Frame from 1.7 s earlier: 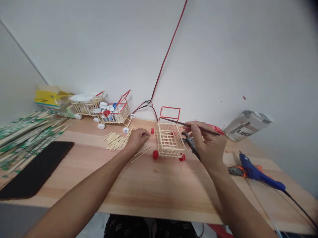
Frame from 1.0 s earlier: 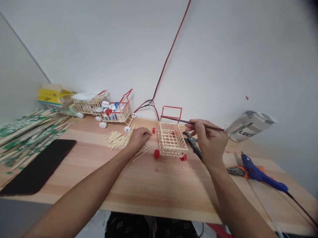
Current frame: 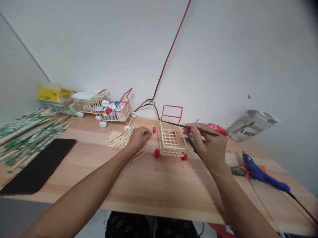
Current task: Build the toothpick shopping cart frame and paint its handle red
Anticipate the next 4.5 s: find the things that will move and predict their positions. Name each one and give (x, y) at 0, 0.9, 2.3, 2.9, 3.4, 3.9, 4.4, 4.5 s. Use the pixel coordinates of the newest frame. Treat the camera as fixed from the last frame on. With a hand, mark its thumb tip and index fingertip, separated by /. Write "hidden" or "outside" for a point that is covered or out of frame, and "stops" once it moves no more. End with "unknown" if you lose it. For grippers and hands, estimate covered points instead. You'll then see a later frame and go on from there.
thin dark paintbrush: (188, 128) (192, 126) (239, 130) (246, 135) (248, 133) (238, 131) (194, 128) (193, 128)
right hand: (192, 128)/(186, 126) (198, 128)/(191, 126) (239, 130)/(235, 132) (247, 137)/(243, 135) (251, 137)/(246, 134) (251, 132)/(241, 130) (201, 130)/(194, 127) (200, 130)/(193, 128)

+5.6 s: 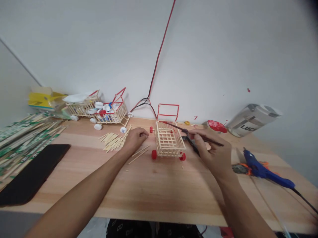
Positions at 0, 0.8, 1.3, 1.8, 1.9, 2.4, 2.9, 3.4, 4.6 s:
thin dark paintbrush: (190, 132) (183, 133) (182, 133) (186, 131) (188, 132) (201, 131) (193, 132) (206, 142) (210, 145)
right hand: (198, 136)/(192, 133) (187, 139)/(181, 135) (188, 138)/(182, 134) (192, 132)/(186, 131) (194, 132)/(187, 131) (207, 129)/(198, 132) (199, 131)/(191, 132) (211, 140)/(203, 145) (214, 145)/(204, 147)

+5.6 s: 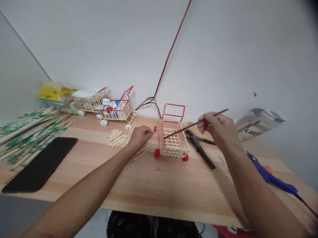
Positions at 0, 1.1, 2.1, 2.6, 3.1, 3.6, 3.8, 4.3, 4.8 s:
thin dark paintbrush: (195, 124) (192, 110) (188, 118) (191, 123) (215, 114) (211, 117) (212, 119) (222, 126) (213, 111)
right hand: (204, 115)/(199, 120) (197, 102)/(192, 109) (188, 115)/(183, 123) (192, 119)/(188, 129) (220, 109)/(213, 118) (213, 114)/(207, 121) (215, 116)/(210, 125) (225, 122)/(220, 134) (219, 102)/(215, 112)

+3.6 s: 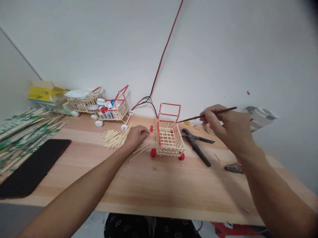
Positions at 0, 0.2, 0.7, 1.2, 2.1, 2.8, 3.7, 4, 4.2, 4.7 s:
thin dark paintbrush: (205, 116) (206, 118) (215, 125) (207, 110) (213, 116) (210, 112) (202, 121) (201, 119) (205, 117) (205, 124)
right hand: (207, 113)/(202, 120) (209, 115)/(204, 123) (218, 121)/(214, 133) (213, 101)/(210, 110) (219, 108)/(214, 119) (216, 105)/(214, 110) (210, 116)/(208, 119) (211, 114)/(208, 117) (215, 112)/(211, 115) (215, 119)/(212, 122)

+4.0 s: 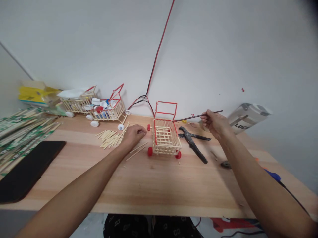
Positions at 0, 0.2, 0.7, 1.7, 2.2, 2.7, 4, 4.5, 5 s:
thin dark paintbrush: (198, 116) (201, 115) (202, 121) (203, 125) (203, 127) (203, 129) (247, 120) (238, 120) (240, 124)
right hand: (207, 111)/(204, 114) (211, 109)/(207, 113) (211, 117)/(208, 120) (211, 121)/(210, 124) unknown

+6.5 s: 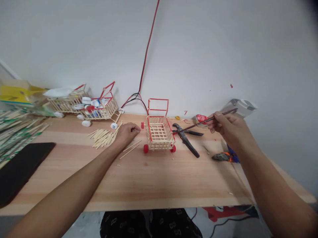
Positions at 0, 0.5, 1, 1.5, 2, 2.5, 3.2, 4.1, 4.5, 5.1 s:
thin dark paintbrush: (204, 122) (205, 122) (202, 116) (198, 118) (200, 107) (199, 107) (196, 109) (186, 115) (202, 117) (210, 122)
right hand: (213, 113)/(208, 120) (212, 112)/(211, 119) (206, 108)/(204, 114) (203, 105)/(203, 114) (206, 96)/(202, 106) (207, 98)/(202, 105) (202, 102)/(196, 108) (187, 116)/(181, 117) (205, 115)/(198, 123) (218, 118)/(209, 126)

